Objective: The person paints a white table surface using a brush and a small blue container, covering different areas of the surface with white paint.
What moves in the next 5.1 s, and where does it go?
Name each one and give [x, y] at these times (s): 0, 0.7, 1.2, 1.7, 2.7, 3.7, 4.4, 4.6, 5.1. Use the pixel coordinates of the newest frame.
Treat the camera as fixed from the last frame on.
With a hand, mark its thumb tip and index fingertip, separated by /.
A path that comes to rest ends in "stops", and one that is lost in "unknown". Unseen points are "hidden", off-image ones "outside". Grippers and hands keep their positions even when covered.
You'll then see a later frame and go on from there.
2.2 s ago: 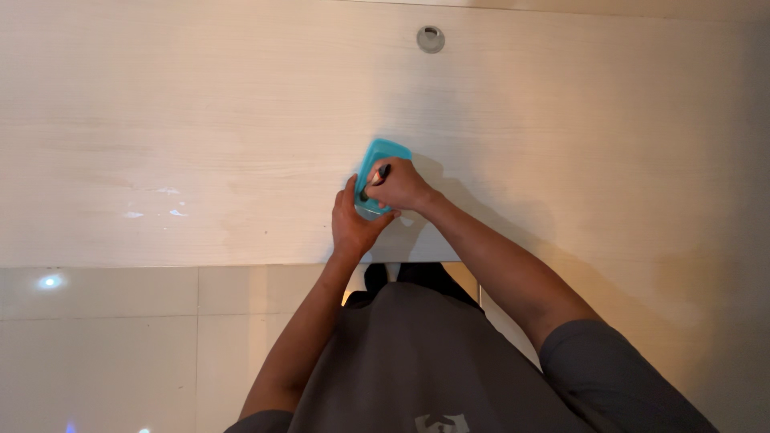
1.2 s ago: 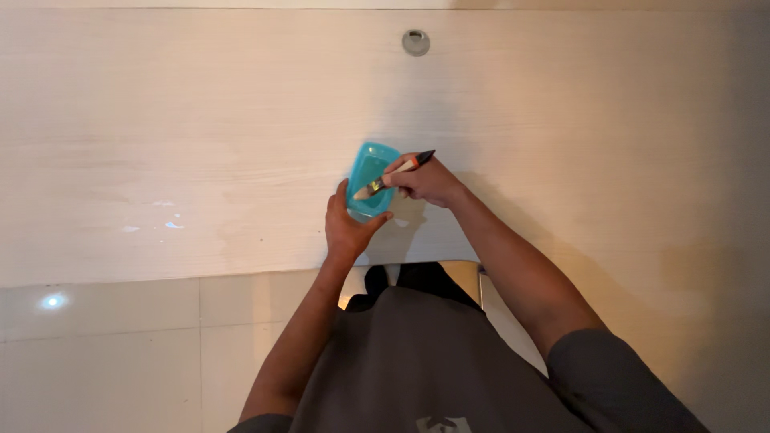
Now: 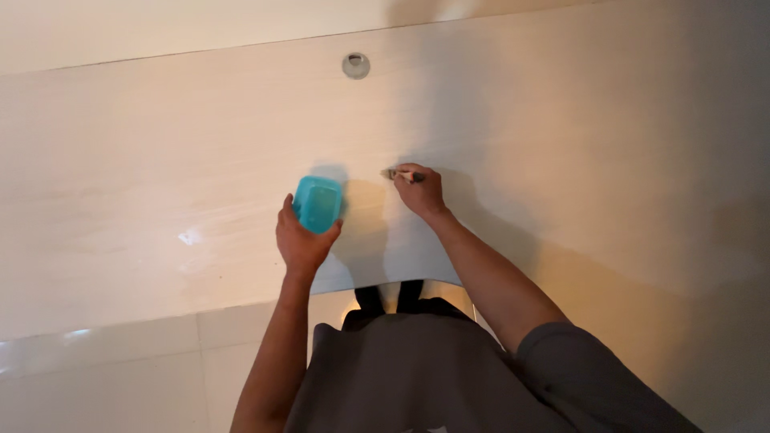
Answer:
small blue plastic container: [318, 203] [306, 202] [303, 202] [287, 205] [285, 207] [282, 205] [281, 203] [280, 203] [286, 199]
small paintbrush: [403, 176] [508, 169] [559, 166] [524, 169] [370, 197] [492, 184] [578, 189] [560, 190] [470, 186]
left hand: [340, 224]/[288, 196] [326, 223]/[275, 196] [323, 225]/[273, 200] [310, 224]/[257, 207] [309, 223]/[256, 206] [307, 221]/[254, 206] [304, 220]/[252, 203] [304, 219]/[252, 203] [308, 214]/[256, 199]
right hand: [397, 175]/[399, 168] [505, 168]/[507, 164] [551, 164]/[554, 161] [518, 167]/[518, 159] [364, 200]/[363, 194] [486, 182]/[489, 179] [572, 188]/[578, 181] [558, 188]/[558, 179] [463, 182]/[462, 177]

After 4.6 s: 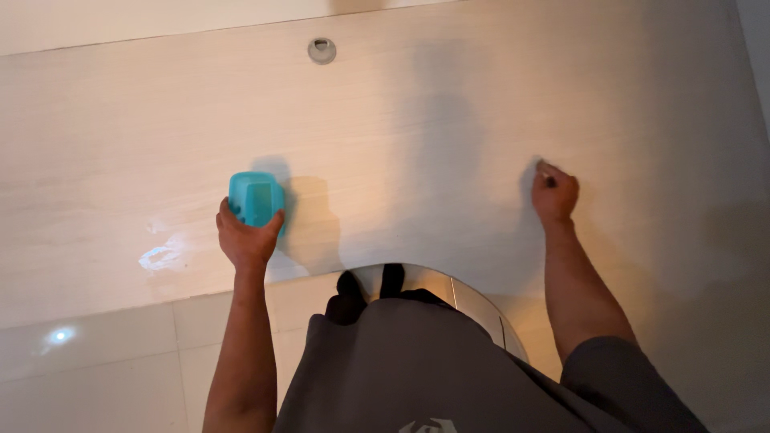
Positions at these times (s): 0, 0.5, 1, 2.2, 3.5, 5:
small paintbrush: [545, 173] [451, 173] [375, 186] [459, 178] [492, 174] [421, 201]
left hand: [281, 213]/[226, 198] [285, 207]/[229, 194] [291, 203]/[235, 192] [288, 200]/[230, 189] stops
right hand: [543, 171]/[543, 162] [444, 168]/[444, 164] [370, 188]/[366, 184] [454, 179]/[456, 174] [486, 174]/[487, 165] [414, 204]/[416, 193]

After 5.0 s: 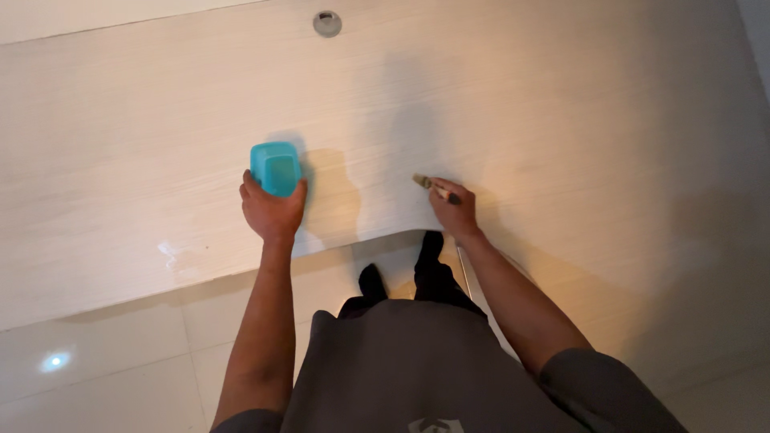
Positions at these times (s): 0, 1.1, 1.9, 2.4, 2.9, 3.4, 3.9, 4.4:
small blue plastic container: [276, 168] [275, 170] [280, 167] [279, 167] [278, 167] [272, 173] [274, 183] [267, 182]
small paintbrush: [437, 189] [552, 175] [464, 197] [409, 215] [390, 227] [439, 208] [492, 188] [535, 176]
left hand: [304, 183]/[246, 172] [304, 184]/[247, 173] [307, 182]/[250, 171] [307, 182]/[249, 170] [306, 182]/[249, 171] [300, 185]/[244, 177] [299, 194]/[243, 190] [292, 192]/[237, 188]
right hand: [430, 192]/[431, 181] [548, 175]/[553, 166] [459, 199]/[455, 183] [405, 218]/[399, 206] [387, 232]/[381, 221] [435, 212]/[434, 198] [487, 191]/[492, 179] [531, 174]/[535, 168]

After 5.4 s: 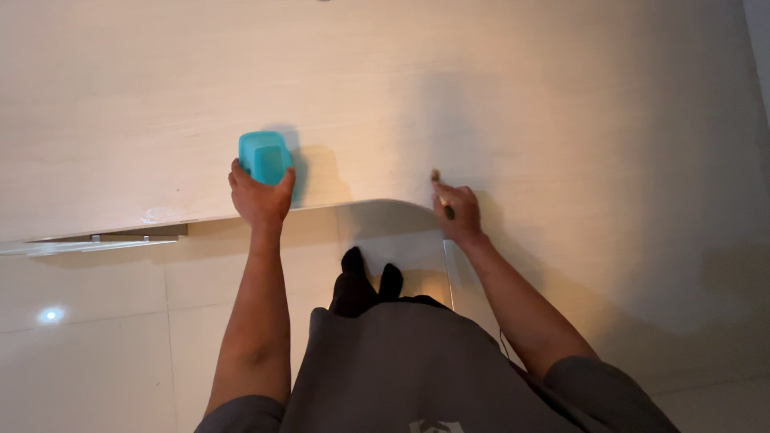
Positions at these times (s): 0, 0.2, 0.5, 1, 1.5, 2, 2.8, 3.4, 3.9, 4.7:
small paintbrush: [442, 195] [415, 197] [378, 205] [372, 205] [427, 200] [486, 196] [535, 191] [465, 206] [398, 211] [398, 207]
right hand: [435, 196]/[436, 183] [410, 199]/[406, 186] [374, 207]/[368, 197] [368, 209]/[363, 198] [421, 203]/[421, 191] [478, 198]/[483, 186] [531, 189]/[531, 180] [459, 207]/[458, 194] [396, 215]/[389, 203] [392, 208]/[392, 198]

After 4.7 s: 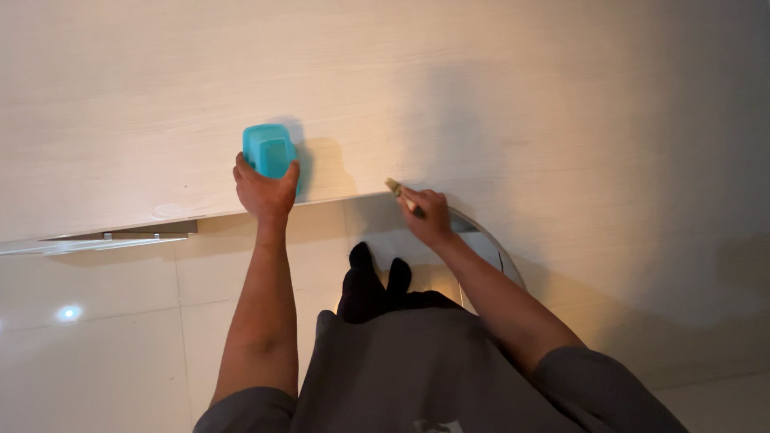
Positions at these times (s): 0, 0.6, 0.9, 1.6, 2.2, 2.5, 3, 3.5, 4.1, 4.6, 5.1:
small blue plastic container: [269, 150] [266, 149] [266, 147] [265, 145] [266, 146] [268, 146] [267, 146] [265, 146] [268, 147] [303, 145] [313, 146]
small paintbrush: [405, 198] [485, 195] [524, 192] [528, 197] [458, 209] [435, 207] [469, 200] [530, 198] [537, 210] [477, 224] [474, 226]
left hand: [296, 164]/[240, 153] [293, 162]/[236, 152] [291, 162]/[234, 151] [291, 159]/[233, 148] [290, 159]/[234, 149] [293, 160]/[235, 149] [292, 159]/[235, 148] [292, 161]/[233, 150] [292, 161]/[237, 150] [325, 162]/[270, 145] [336, 163]/[282, 145]
right hand: [399, 200]/[399, 189] [477, 195]/[482, 184] [518, 190]/[525, 183] [522, 197]/[524, 185] [453, 209]/[451, 195] [428, 208]/[429, 193] [463, 201]/[467, 191] [524, 197]/[531, 186] [533, 209]/[534, 195] [471, 225]/[470, 214] [468, 228]/[468, 215]

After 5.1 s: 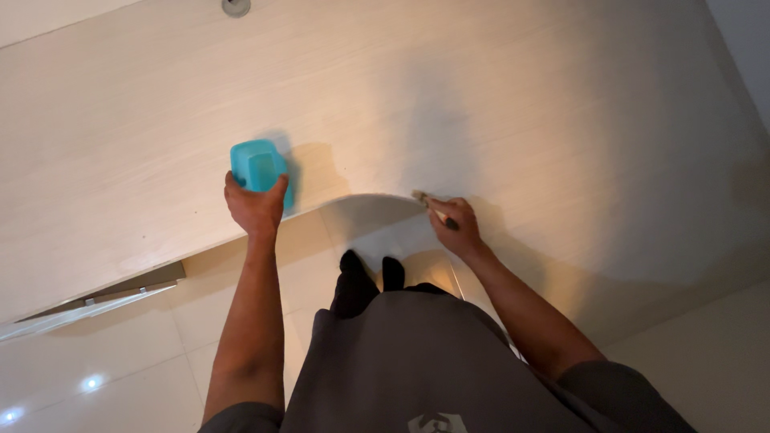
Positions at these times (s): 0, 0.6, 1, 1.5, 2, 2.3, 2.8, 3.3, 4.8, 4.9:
small paintbrush: [436, 209] [503, 193] [482, 208] [445, 226] [466, 216] [504, 203] [479, 220] [471, 231] [505, 225] [519, 219]
right hand: [430, 213]/[427, 200] [498, 196]/[500, 182] [478, 210]/[475, 196] [436, 229]/[432, 217] [460, 217]/[461, 205] [498, 204]/[501, 191] [475, 222]/[472, 209] [462, 235]/[458, 222] [499, 228]/[500, 215] [514, 222]/[514, 208]

